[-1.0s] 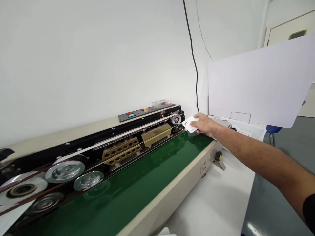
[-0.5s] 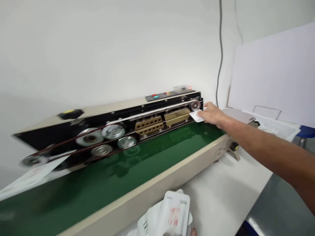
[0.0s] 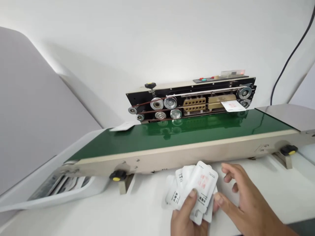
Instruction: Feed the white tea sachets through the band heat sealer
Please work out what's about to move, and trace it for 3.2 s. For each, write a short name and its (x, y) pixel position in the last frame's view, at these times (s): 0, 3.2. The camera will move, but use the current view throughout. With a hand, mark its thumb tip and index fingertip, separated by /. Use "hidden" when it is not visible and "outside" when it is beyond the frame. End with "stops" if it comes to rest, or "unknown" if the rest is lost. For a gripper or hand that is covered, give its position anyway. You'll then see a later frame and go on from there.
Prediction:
right hand: (218, 190)/(221, 166) (248, 98)/(256, 91)

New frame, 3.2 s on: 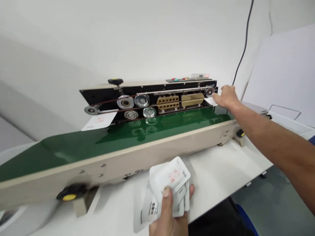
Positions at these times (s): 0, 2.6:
white tea sachet: (211, 101) (151, 115)

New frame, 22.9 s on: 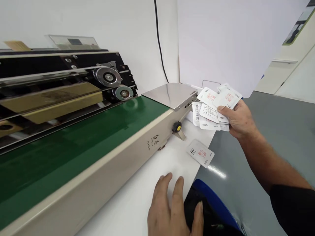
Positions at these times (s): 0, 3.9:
white tea sachet: (200, 153) (178, 227)
right hand: (216, 107)/(223, 96) (176, 235)/(171, 221)

